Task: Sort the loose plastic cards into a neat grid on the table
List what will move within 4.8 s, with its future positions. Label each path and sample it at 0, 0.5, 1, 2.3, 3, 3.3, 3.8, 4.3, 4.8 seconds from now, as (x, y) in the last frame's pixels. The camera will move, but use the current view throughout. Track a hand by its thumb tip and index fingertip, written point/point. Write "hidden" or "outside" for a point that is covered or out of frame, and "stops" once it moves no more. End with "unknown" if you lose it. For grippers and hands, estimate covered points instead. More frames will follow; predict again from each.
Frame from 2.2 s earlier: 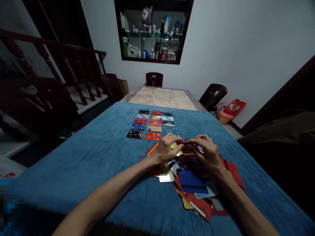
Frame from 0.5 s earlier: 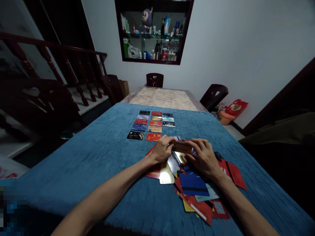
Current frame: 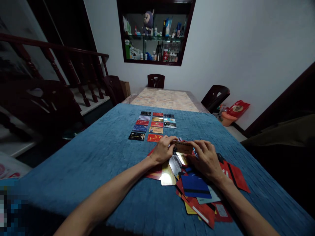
tan-gold printed card: (184, 148) (183, 146) (171, 139) (156, 129) stops
left hand: (173, 145)/(179, 142) (173, 149)/(179, 140) (163, 144)/(168, 135) (150, 132)/(152, 130) (150, 132)/(152, 131) (150, 132)/(152, 131) (152, 130)/(152, 129) (161, 137)/(163, 137) (166, 162)/(178, 159)
right hand: (190, 152)/(187, 142) (188, 151)/(186, 141) (177, 146)/(174, 136) (161, 134)/(160, 131) (161, 134)/(161, 132) (161, 134)/(160, 132) (165, 135)/(163, 133) (174, 145)/(172, 146) (179, 153)/(177, 153)

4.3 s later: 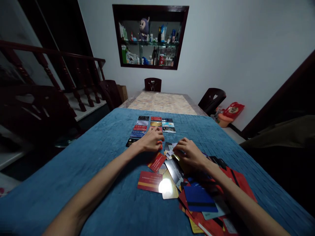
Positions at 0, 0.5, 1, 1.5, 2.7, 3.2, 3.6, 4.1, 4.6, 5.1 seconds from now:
glossy black card: (175, 172) (175, 172) (175, 172) (175, 174) (175, 171) (175, 170) (173, 162) (172, 159) (172, 157) (173, 156)
left hand: (160, 144)/(163, 144) (167, 172)/(180, 168) (168, 176)/(174, 170) (167, 177)/(170, 171) (170, 174)/(166, 172) (171, 168)/(166, 170) (164, 160)/(168, 160) (163, 158)/(170, 155) (161, 156)/(169, 154) (161, 156)/(169, 153)
right hand: (175, 152)/(173, 153) (180, 161)/(179, 161) (178, 170)/(178, 169) (179, 172)/(178, 171) (177, 179)/(175, 171) (179, 171)/(175, 169) (182, 164)/(177, 163) (183, 161)/(175, 154) (181, 163)/(175, 152) (183, 161)/(177, 151)

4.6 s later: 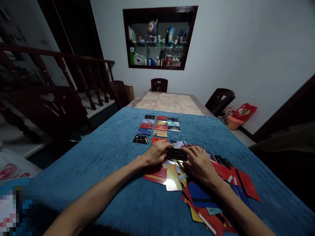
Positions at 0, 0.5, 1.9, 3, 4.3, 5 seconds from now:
glossy black card: (177, 154) (177, 153) (169, 140) (152, 114) stops
left hand: (165, 152)/(173, 150) (165, 151)/(174, 149) (161, 144)/(166, 135) (146, 118)/(149, 116) stops
right hand: (185, 159)/(180, 149) (187, 157)/(181, 147) (177, 146)/(174, 136) (156, 119)/(156, 115) (154, 119)/(153, 117) (157, 119)/(155, 116)

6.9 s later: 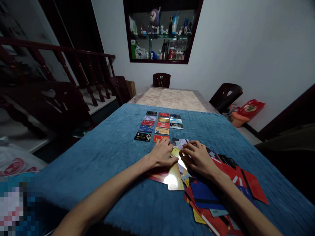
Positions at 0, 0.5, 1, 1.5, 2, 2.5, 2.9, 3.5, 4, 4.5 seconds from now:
yellow card with dark text: (179, 157) (179, 158) (180, 158) (182, 159) (184, 157) (187, 156) (196, 155) (186, 155) (183, 153) (183, 152)
left hand: (178, 159)/(172, 153) (177, 159)/(173, 155) (178, 163)/(173, 155) (178, 161)/(175, 155) (179, 161)/(176, 156) (180, 164)/(177, 158) (180, 164)/(177, 158) (177, 156)/(178, 149) stops
right hand: (182, 155)/(180, 153) (183, 156)/(179, 154) (184, 157)/(178, 153) (185, 158)/(177, 150) (186, 155)/(179, 147) (188, 152)/(184, 145) (195, 148)/(192, 145) (192, 149)/(191, 144) (190, 149)/(191, 146) (190, 150)/(190, 146)

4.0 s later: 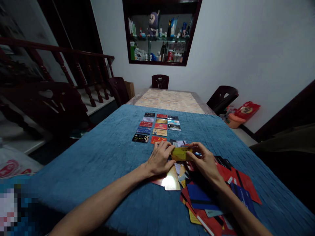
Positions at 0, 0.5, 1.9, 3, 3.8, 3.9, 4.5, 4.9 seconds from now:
yellow card with dark text: (180, 154) (180, 154) (178, 133) stops
left hand: (175, 161)/(176, 149) (175, 162)/(176, 149) (172, 136)/(172, 134) (170, 135)/(170, 136) (170, 134)/(171, 135) (171, 135)/(173, 136) (178, 148)/(185, 146) (180, 163)/(191, 161)
right hand: (187, 150)/(188, 148) (187, 152)/(187, 147) (182, 138)/(180, 131) (180, 138)/(178, 133) (183, 137)/(181, 132) (184, 137)/(182, 133) (193, 149)/(191, 147) (192, 160)/(191, 158)

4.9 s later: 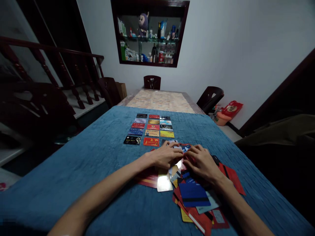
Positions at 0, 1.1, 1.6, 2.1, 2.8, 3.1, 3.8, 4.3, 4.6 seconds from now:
red card with stripe: (181, 162) (180, 161) (179, 160) (179, 158) (179, 153) (180, 153) (178, 151) (177, 149) (177, 148)
left hand: (172, 164)/(183, 161) (169, 159)/(173, 159) (170, 160)/(171, 159) (167, 159)/(170, 159) (164, 151)/(173, 153) (167, 151)/(174, 152) (167, 148)/(174, 147) (166, 146)/(173, 145) (166, 145)/(173, 141)
right hand: (184, 159)/(183, 157) (183, 161)/(182, 157) (182, 164)/(182, 158) (181, 165)/(181, 157) (187, 156)/(182, 153) (187, 156)/(182, 152) (183, 156)/(181, 145) (183, 154)/(180, 145) (184, 153)/(181, 143)

